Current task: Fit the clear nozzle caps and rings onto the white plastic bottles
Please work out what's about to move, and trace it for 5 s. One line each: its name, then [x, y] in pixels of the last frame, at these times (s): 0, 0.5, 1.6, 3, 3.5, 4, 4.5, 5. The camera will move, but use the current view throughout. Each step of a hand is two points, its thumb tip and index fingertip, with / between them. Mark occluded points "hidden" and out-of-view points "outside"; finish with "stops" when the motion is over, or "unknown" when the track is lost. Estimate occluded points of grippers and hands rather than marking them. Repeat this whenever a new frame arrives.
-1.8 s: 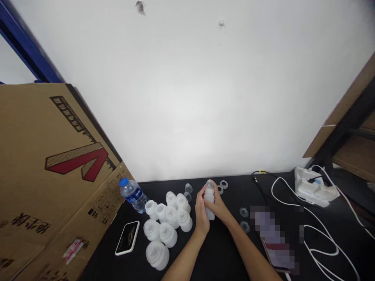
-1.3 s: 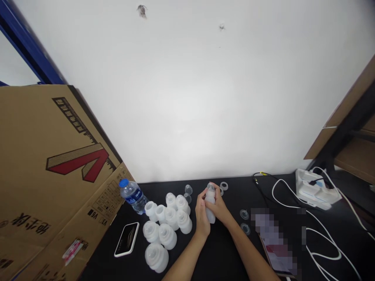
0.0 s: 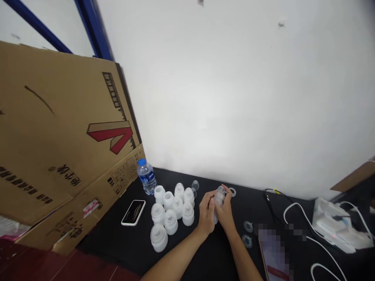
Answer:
white plastic bottle: [219, 201] [215, 192] [199, 206] [195, 203] stops
clear nozzle: [248, 226] [248, 226] [248, 226] [217, 204] stops
translucent screw ring: [227, 196] [227, 196] [227, 196] [227, 196] [224, 200] [223, 195] [221, 201] [220, 203]
left hand: [213, 198]/[218, 192] [215, 198]/[213, 185] [228, 226]/[235, 225] [218, 208]/[219, 196] [220, 206]/[220, 200] [221, 207]/[220, 199] [222, 207]/[217, 196] [224, 207]/[221, 201]
right hand: [213, 197]/[222, 185] [216, 194]/[214, 195] [206, 210]/[204, 198] [223, 199]/[218, 197] [225, 203]/[223, 202] [224, 195]/[225, 199] [220, 202]/[223, 202] [223, 199]/[222, 203]

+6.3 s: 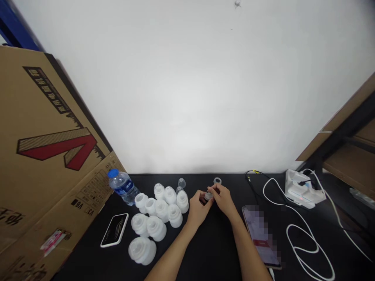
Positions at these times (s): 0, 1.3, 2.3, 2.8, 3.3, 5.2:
right hand: [208, 187]/[210, 192] [207, 187]/[208, 192] [207, 186]/[209, 193] [213, 181]/[211, 188] [209, 185]/[210, 190] [138, 202]/[140, 205]

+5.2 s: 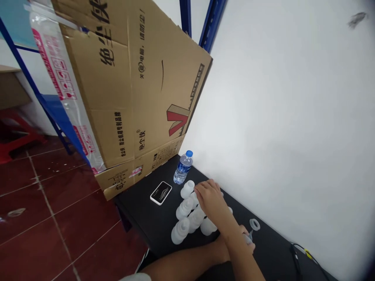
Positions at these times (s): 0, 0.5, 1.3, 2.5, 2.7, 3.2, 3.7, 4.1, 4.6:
white plastic bottle: [187, 189] [187, 188] [261, 221] [262, 220] [261, 220] [256, 224] [255, 223] [256, 225] [257, 221]
clear nozzle: hidden [248, 236] [240, 218] [235, 215] [238, 217] [237, 216] [237, 216] hidden hidden
translucent screw ring: hidden [246, 238] [239, 221] [239, 216] [241, 218] [242, 218] [243, 218] [244, 225] [245, 224]
right hand: [196, 189]/[194, 192] [190, 186]/[190, 185] [273, 219]/[285, 220] [266, 224]/[263, 224] [273, 228]/[268, 227] [269, 227]/[269, 221] [270, 227]/[265, 221] [272, 229]/[266, 218] [287, 237]/[271, 220]

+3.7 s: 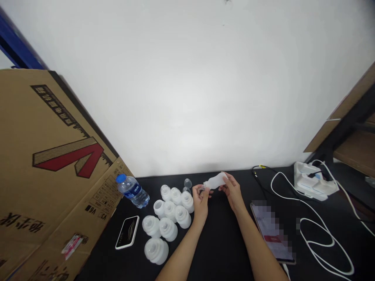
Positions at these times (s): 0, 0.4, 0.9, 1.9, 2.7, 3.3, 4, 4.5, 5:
clear nozzle: [203, 188] hidden hidden hidden hidden hidden hidden [208, 191] [209, 196]
translucent screw ring: [207, 186] [209, 190] [210, 188] [212, 190] [212, 189] [212, 189] [213, 190] [211, 188] [212, 192]
left hand: [206, 187]/[203, 187] [206, 187]/[209, 191] [212, 189]/[208, 186] [211, 189]/[210, 188] [215, 191]/[211, 189] [211, 189]/[211, 190] [216, 192]/[212, 191] [214, 191]/[211, 188] [221, 197]/[213, 184]
right hand: [223, 177]/[222, 173] [224, 178]/[221, 171] [235, 174]/[224, 170] [217, 181]/[219, 174] [215, 182]/[217, 173] [217, 180]/[217, 171] [218, 180]/[217, 174] [224, 176]/[222, 170] [227, 174]/[217, 176]

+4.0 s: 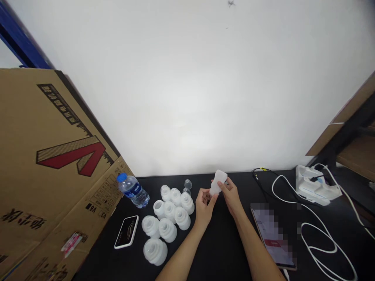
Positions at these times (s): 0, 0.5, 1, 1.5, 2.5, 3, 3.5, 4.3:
white plastic bottle: [218, 182] [221, 184] [218, 188] [206, 193] [204, 193] [206, 194] [208, 196] [218, 200]
clear nozzle: hidden [208, 193] [209, 198] [196, 178] [198, 175] [202, 176] [206, 177] [220, 183]
translucent screw ring: [213, 191] [211, 190] [212, 194] [199, 184] [200, 180] [203, 182] [206, 183] [219, 188]
clear dome cap: [187, 184] [187, 184] [187, 184] [187, 184] [187, 184] hidden hidden [220, 180]
left hand: [216, 194]/[212, 193] [214, 192]/[211, 189] [221, 199]/[213, 185] [209, 190]/[209, 186] [200, 191]/[208, 187] unknown
right hand: [218, 182]/[218, 175] [225, 178]/[223, 171] [227, 175]/[217, 178] [223, 180]/[224, 178] [208, 185]/[207, 183] unknown

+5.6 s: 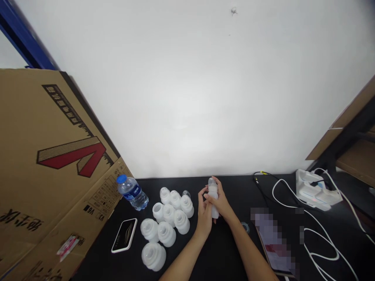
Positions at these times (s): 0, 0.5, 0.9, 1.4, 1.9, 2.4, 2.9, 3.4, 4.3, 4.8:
white plastic bottle: [214, 201] [215, 200] [215, 200] [215, 199] [213, 195] [219, 189] [212, 212] [187, 240] [178, 240] [178, 240]
clear dome cap: [212, 183] [213, 183] [214, 183] [213, 183] [213, 182] [223, 179] [219, 192] [187, 238] [176, 237] [176, 237]
left hand: [210, 196]/[208, 189] [211, 196]/[208, 189] [211, 196]/[211, 187] [209, 194]/[209, 186] [212, 195]/[205, 185] [218, 203]/[206, 186] unknown
right hand: [206, 194]/[212, 177] [206, 193]/[213, 179] [206, 192]/[215, 178] [207, 190]/[214, 179] [212, 186]/[215, 176] [219, 182]/[222, 179] [214, 200]/[213, 187] [177, 253]/[180, 232] [174, 252]/[176, 228] [196, 197]/[186, 191]

